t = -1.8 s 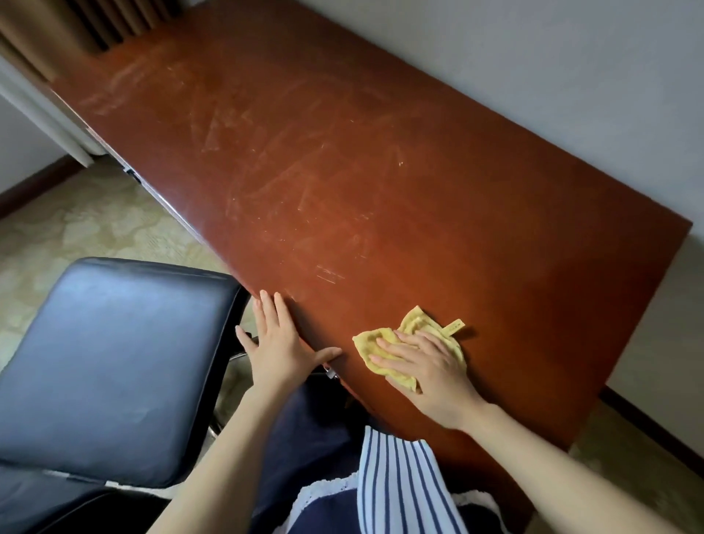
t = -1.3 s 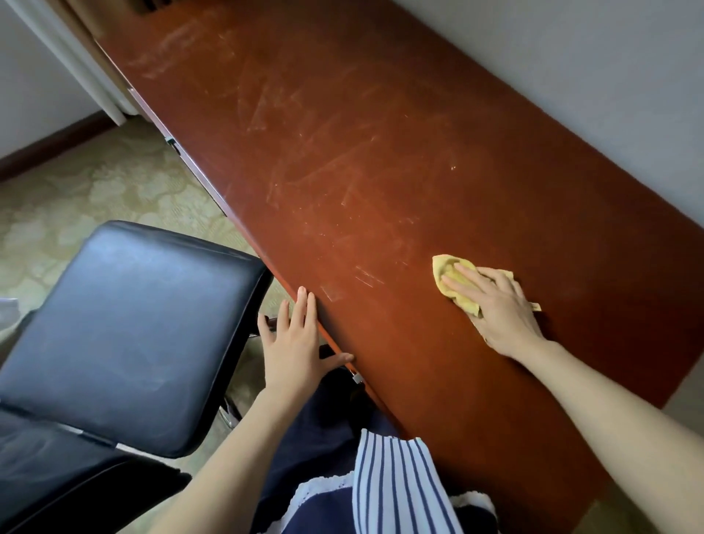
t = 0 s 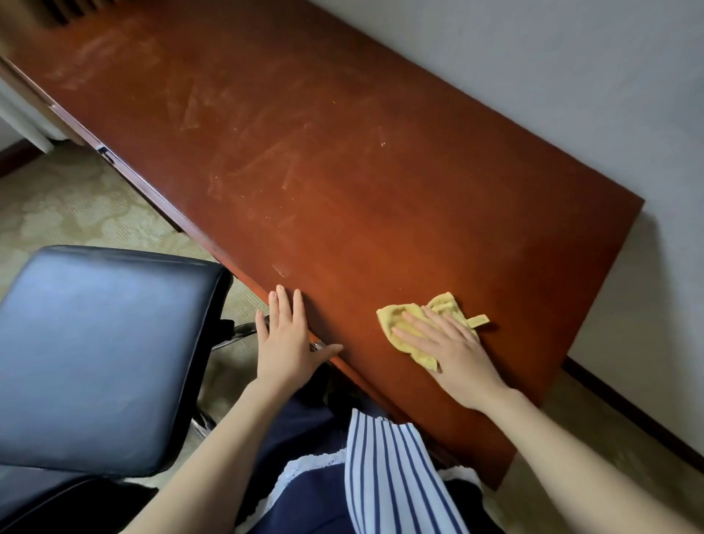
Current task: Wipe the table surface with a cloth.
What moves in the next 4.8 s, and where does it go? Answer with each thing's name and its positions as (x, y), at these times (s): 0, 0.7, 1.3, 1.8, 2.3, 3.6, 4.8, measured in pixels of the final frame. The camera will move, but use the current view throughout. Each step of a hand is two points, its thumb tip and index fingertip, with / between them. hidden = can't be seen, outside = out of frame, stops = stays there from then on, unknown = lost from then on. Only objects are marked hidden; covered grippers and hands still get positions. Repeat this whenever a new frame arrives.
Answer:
yellow cloth: (426, 329) (368, 231) (280, 264) (370, 273) (420, 177) (452, 224) (381, 172)
left hand: (341, 337)/(291, 283) (250, 287)/(199, 239) (239, 274)/(184, 237) (331, 278)/(297, 223) (356, 239)/(347, 174) (358, 230)/(349, 180) (348, 207)/(347, 171)
right hand: (421, 359)/(392, 323) (330, 231)/(348, 206) (269, 304)/(241, 276) (380, 306)/(343, 274) (415, 195)/(403, 159) (441, 247)/(433, 215) (362, 187)/(351, 163)

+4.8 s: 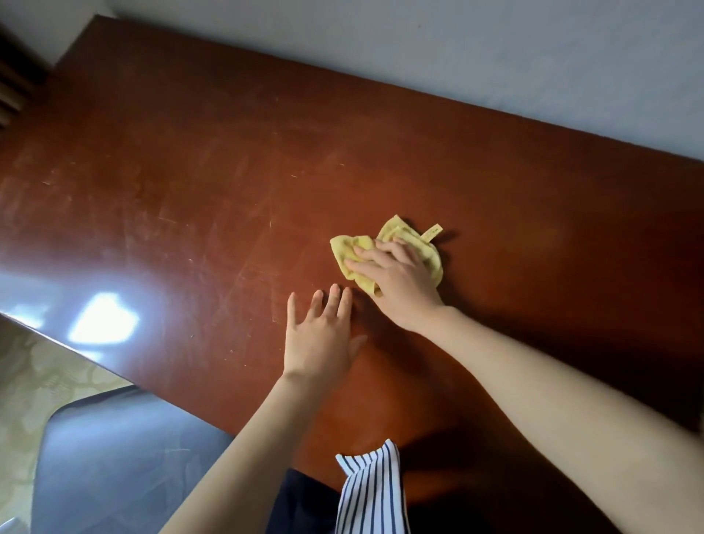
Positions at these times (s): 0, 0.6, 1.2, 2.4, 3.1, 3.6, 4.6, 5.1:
yellow cloth: (387, 255) (510, 256) (477, 119) (519, 140) (441, 174) (489, 265) (536, 181) (453, 291)
left hand: (365, 325)/(347, 275) (406, 296)/(380, 222) (397, 260)/(387, 181) (397, 260)/(388, 180) (395, 261)/(388, 182) (400, 265)/(388, 188) (399, 269)/(387, 185) (398, 271)/(387, 187)
right hand: (370, 283)/(347, 257) (512, 298)/(494, 254) (444, 121)/(456, 106) (512, 164)/(501, 137) (431, 202)/(412, 178) (473, 285)/(461, 252) (509, 198)/(503, 179) (441, 320)/(428, 321)

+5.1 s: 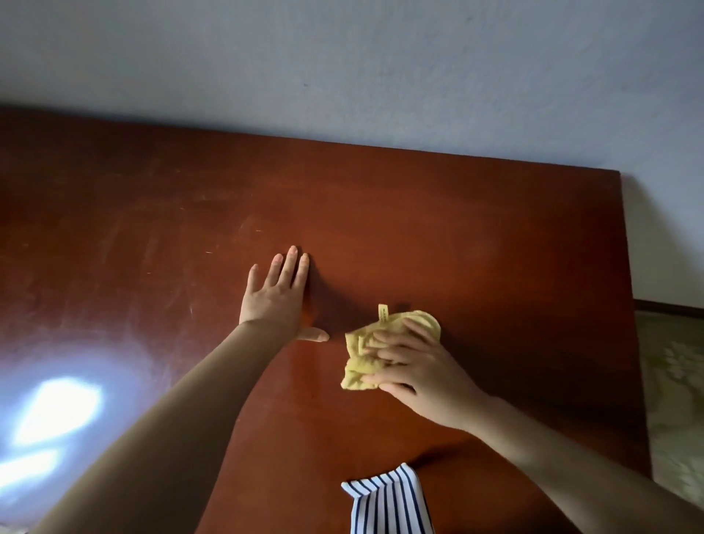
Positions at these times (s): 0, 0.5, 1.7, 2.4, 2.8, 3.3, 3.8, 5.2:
yellow cloth: (387, 347) (429, 219) (390, 354) (424, 509) (320, 526) (169, 518) (85, 491) (219, 381)
left hand: (331, 334)/(303, 249) (333, 330)/(303, 246) (341, 418)/(313, 327) outside/(217, 522) outside outside outside outside/(51, 513)
right hand: (380, 382)/(369, 384) (425, 248)/(414, 234) (392, 384)/(362, 377) outside outside outside (88, 517)/(52, 529) (230, 403)/(191, 389)

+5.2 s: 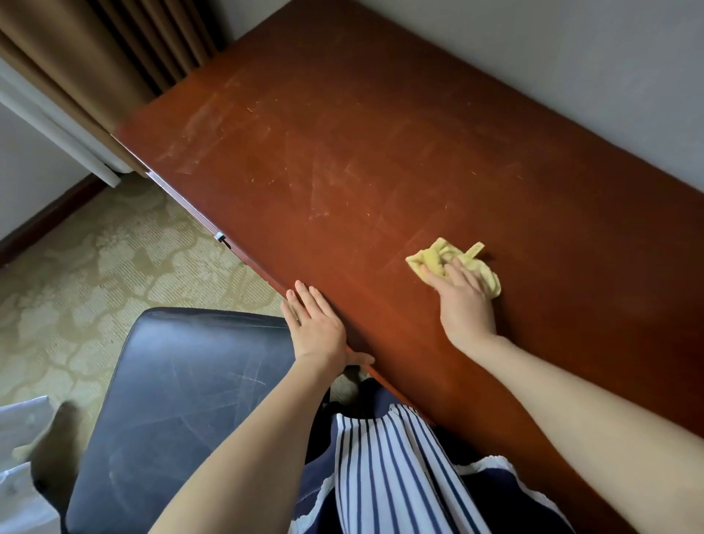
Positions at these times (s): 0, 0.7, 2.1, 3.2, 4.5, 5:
yellow cloth: (452, 268) (427, 304) (444, 356) (448, 268) (549, 196) (472, 198)
left hand: (374, 357)/(307, 286) (374, 359)/(308, 286) (373, 359)/(307, 286) (372, 358)/(307, 285) (437, 296)/(428, 225) (437, 295)/(428, 223)
right hand: (450, 288)/(424, 263) (437, 325)/(404, 313) (460, 383)/(417, 368) (448, 288)/(414, 259) (546, 210)/(528, 181) (463, 215)/(440, 189)

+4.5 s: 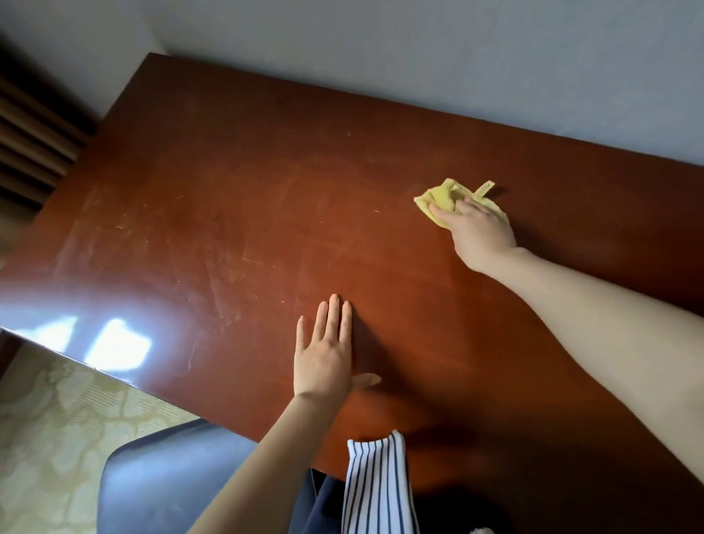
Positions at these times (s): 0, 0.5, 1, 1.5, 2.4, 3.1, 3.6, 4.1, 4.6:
yellow cloth: (459, 206) (381, 242) (448, 298) (466, 188) (433, 219) (449, 127) (383, 190) (466, 176) (398, 110)
left hand: (382, 364)/(344, 292) (381, 364)/(344, 290) (370, 323)/(350, 287) (400, 295)/(388, 221) (399, 296)/(386, 222) (400, 296)/(388, 218) stops
right hand: (461, 222)/(433, 196) (378, 264)/(346, 243) (471, 321)/(425, 314) (476, 202)/(461, 161) (416, 242)/(412, 220) (432, 121)/(435, 107) (367, 211)/(358, 195) (462, 197)/(453, 175) (380, 110)/(378, 99)

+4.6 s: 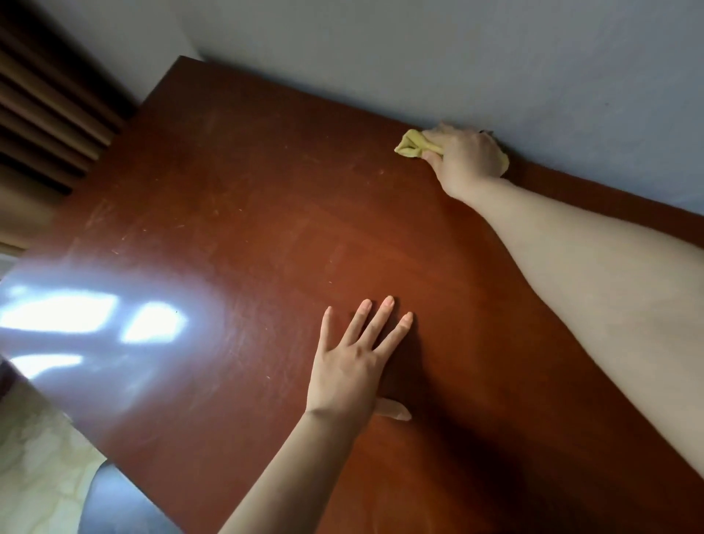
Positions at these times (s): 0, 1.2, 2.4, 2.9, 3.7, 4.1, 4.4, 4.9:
yellow cloth: (449, 150) (563, 205) (566, 290) (592, 213) (486, 396) (427, 259) (370, 292) (329, 450)
left hand: (415, 404)/(413, 301) (415, 405)/(412, 303) (413, 405)/(412, 304) (415, 407)/(411, 310) (362, 387)/(345, 386) (300, 421)/(272, 461) (259, 440)/(228, 499) (256, 503)/(194, 467)
right hand: (425, 148)/(425, 134) (544, 218)/(543, 189) (547, 313)/(542, 277) (567, 210)/(574, 187) (468, 416)/(444, 384) (411, 270)/(400, 244) (351, 302)/(340, 274) (322, 486)/(288, 458)

